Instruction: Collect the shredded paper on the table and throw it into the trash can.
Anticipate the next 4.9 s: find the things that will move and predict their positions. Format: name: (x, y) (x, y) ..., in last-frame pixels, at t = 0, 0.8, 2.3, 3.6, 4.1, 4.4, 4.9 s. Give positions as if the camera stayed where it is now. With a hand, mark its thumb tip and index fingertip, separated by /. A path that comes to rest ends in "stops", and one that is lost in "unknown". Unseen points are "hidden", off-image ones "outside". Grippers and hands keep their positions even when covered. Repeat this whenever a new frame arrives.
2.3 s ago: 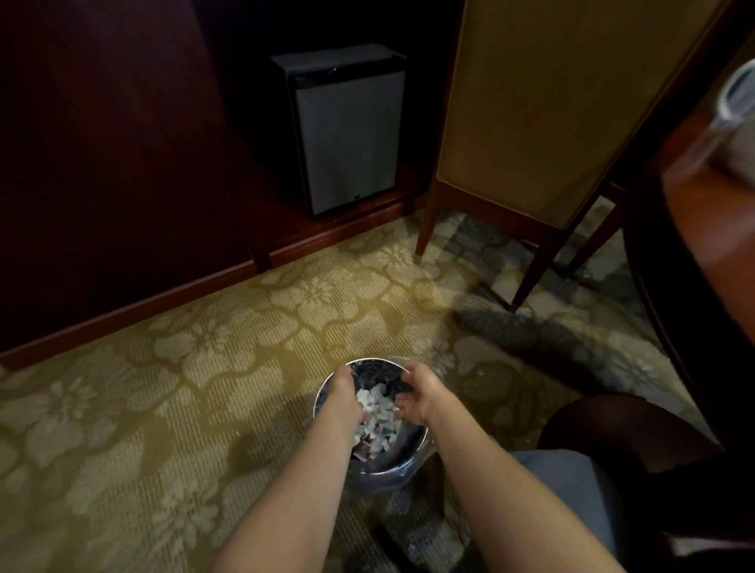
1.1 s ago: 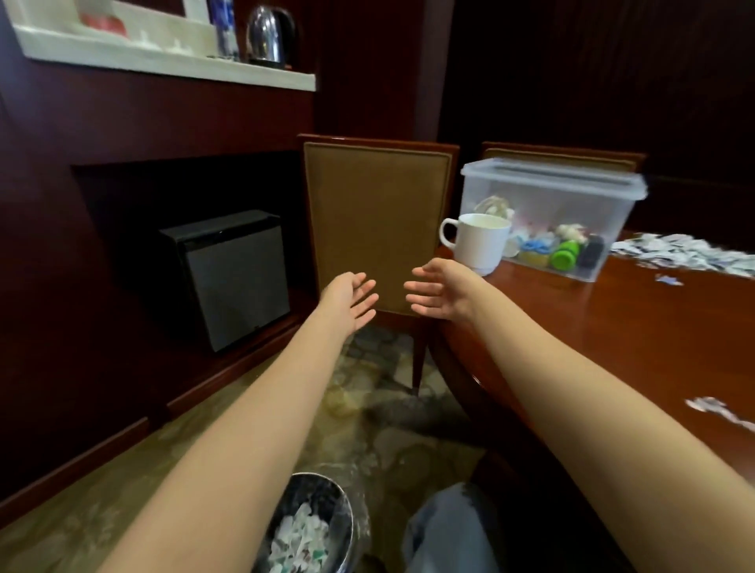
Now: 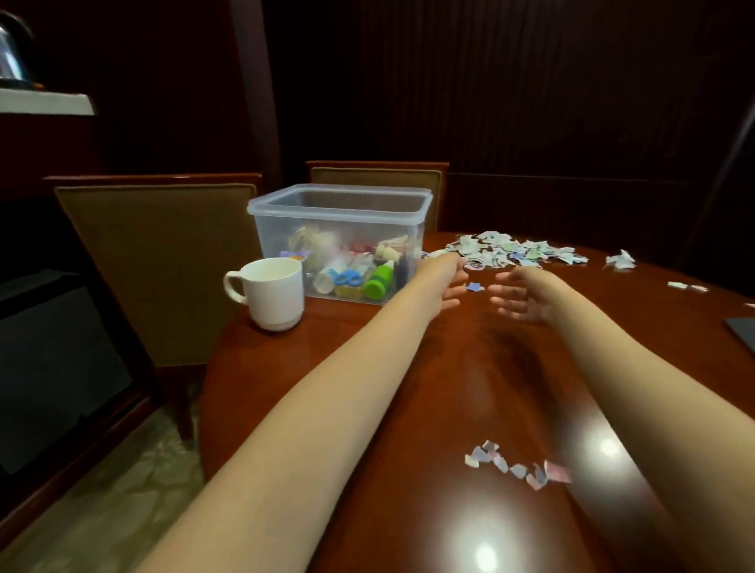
pile of shredded paper: (505, 250) (505, 250) (536, 254) (544, 279) (519, 303) (513, 308) (501, 296)
left hand: (458, 266)/(464, 263) (523, 221)/(510, 235) (523, 222)/(517, 219) (532, 247)/(547, 253) (439, 237)/(420, 231) (432, 242)/(404, 242) (494, 252)/(477, 255)
right hand: (505, 280)/(492, 280) (590, 244)/(580, 247) (573, 239)/(577, 238) (569, 227)/(558, 230) (529, 247)/(520, 245) (532, 243)/(522, 244) (515, 250)/(505, 246)

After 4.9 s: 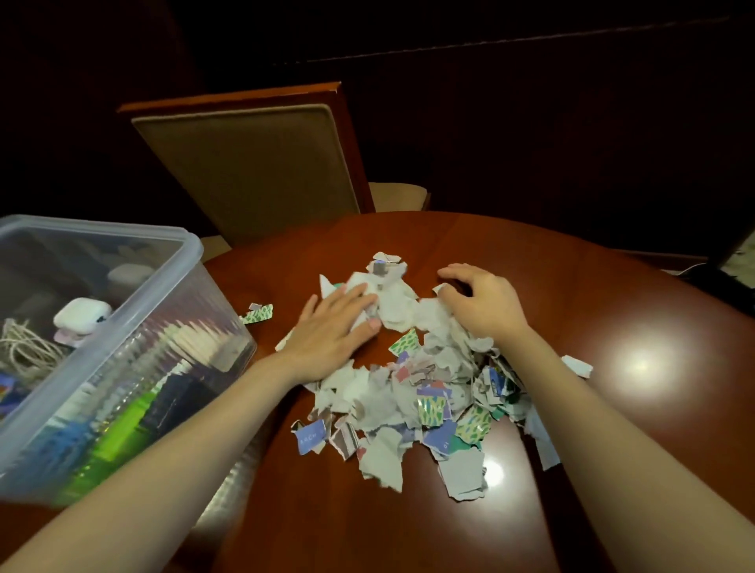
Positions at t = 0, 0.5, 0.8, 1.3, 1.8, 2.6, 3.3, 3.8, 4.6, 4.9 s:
pile of shredded paper: (413, 376) (409, 379) (408, 374) (414, 391) (418, 397) (416, 490) (386, 547) outside outside outside
left hand: (384, 314)/(379, 289) (297, 272)/(248, 267) (318, 284)/(300, 265) (379, 254)/(402, 249) (414, 287)/(438, 296) (305, 348)/(334, 328) (365, 421)/(389, 400) outside outside outside
right hand: (444, 283)/(435, 264) (443, 283)/(435, 266) (444, 283)/(435, 265) (447, 283)/(436, 265) (446, 297)/(433, 274) (509, 359)/(512, 327) (390, 442)/(388, 400) outside outside outside

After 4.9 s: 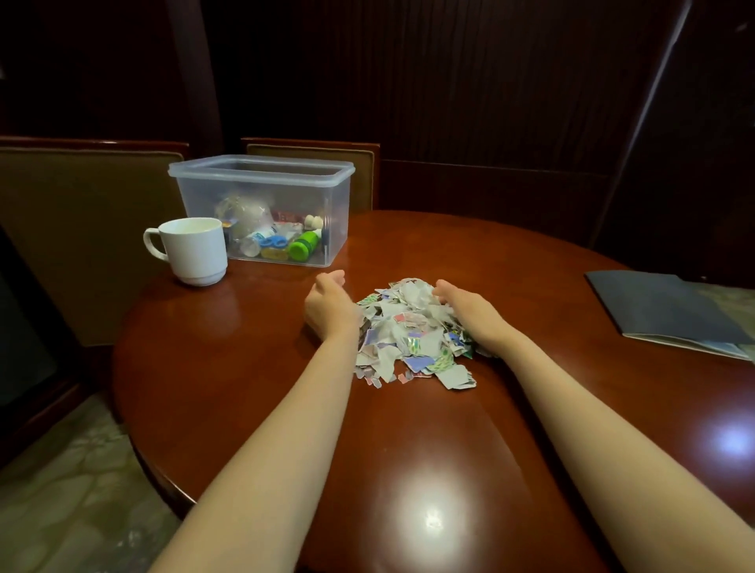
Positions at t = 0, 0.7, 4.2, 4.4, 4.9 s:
pile of shredded paper: (410, 331) (425, 327) (353, 348) stops
handful of shredded paper: hidden hidden (230, 276) (165, 298) (58, 410)
left hand: (318, 279)/(342, 271) (441, 343)/(416, 304) (181, 270)/(207, 265) (112, 308)/(127, 306) outside/(11, 417)
right hand: (435, 280)/(430, 283) (447, 286)/(431, 292) (186, 257)/(165, 272) (105, 290)/(73, 305) outside

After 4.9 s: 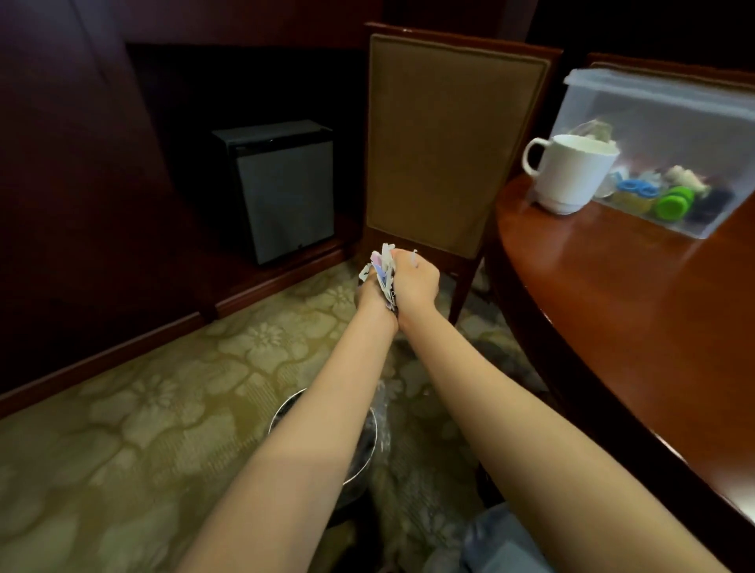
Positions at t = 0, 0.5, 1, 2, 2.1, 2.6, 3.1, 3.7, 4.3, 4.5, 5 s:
handful of shredded paper: (383, 273) (338, 375) (331, 429) (326, 440) (330, 447) (330, 447) (330, 447) (330, 447) hidden hidden hidden
left hand: (380, 270)/(394, 269) (334, 364)/(342, 357) (319, 404)/(337, 406) (308, 420)/(328, 415) (304, 418)/(328, 414) (300, 403)/(316, 396) (312, 339)/(325, 332) (424, 214)/(435, 206) outside outside outside
right hand: (388, 262)/(379, 266) (340, 350)/(336, 360) (338, 398)/(337, 409) (332, 414)/(330, 423) (340, 412)/(333, 421) (358, 388)/(346, 398) (379, 326)/(357, 336) (523, 202)/(482, 211) outside outside outside

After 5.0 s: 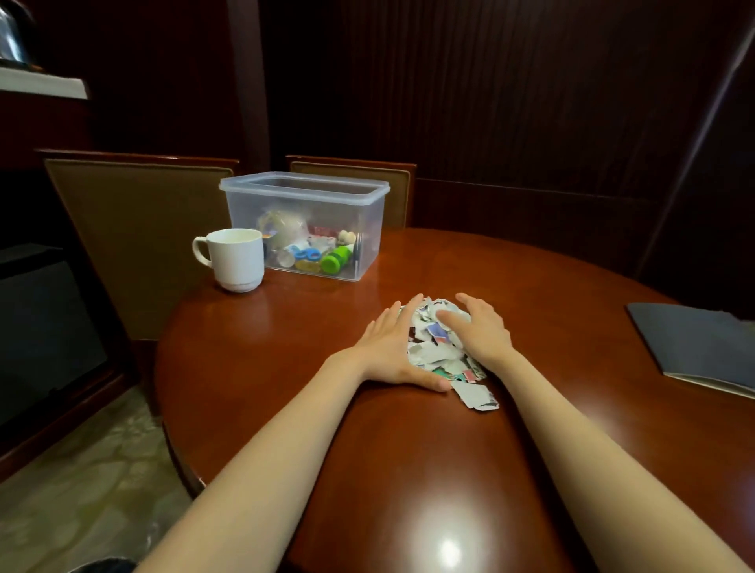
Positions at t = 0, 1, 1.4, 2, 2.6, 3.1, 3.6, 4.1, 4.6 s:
pile of shredded paper: (441, 343) (443, 351) (459, 367) (449, 366) (433, 353) stops
handful of shredded paper: hidden (437, 320) (447, 321) (453, 311) (414, 300) (395, 296) (331, 283) (217, 292) (115, 365)
left hand: (448, 385)/(424, 292) (426, 353)/(418, 278) (462, 352)/(444, 299) (437, 300)/(428, 310) (386, 283)/(389, 295) (376, 281)/(383, 287) (294, 271)/(302, 272) (153, 288)/(172, 294) (14, 383)/(41, 380)
right hand: (437, 310)/(455, 292) (452, 295)/(437, 285) (453, 292)/(446, 286) (482, 286)/(478, 289) (454, 286)/(443, 288) (405, 289)/(396, 296) (328, 267)/(309, 271) (189, 276)/(174, 281) (57, 361)/(23, 380)

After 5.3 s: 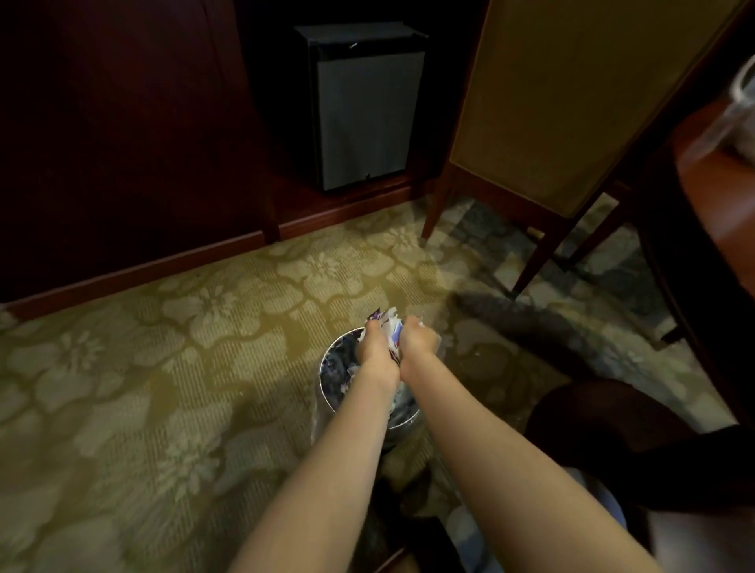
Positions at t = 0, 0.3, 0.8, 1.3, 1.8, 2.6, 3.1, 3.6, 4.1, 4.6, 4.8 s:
handful of shredded paper: (392, 331) (381, 361) (375, 374) (380, 376) (382, 387) (382, 387) hidden hidden hidden hidden hidden
left hand: (379, 320)/(398, 324) (370, 345)/(381, 357) (373, 353)/(374, 374) (372, 355)/(380, 369) (359, 350)/(368, 355) (435, 250)/(437, 233) outside outside outside outside outside
right hand: (407, 323)/(394, 332) (390, 351)/(383, 356) (384, 354)/(381, 360) (397, 358)/(375, 361) (413, 353)/(396, 363) (539, 235)/(526, 239) outside outside outside outside outside

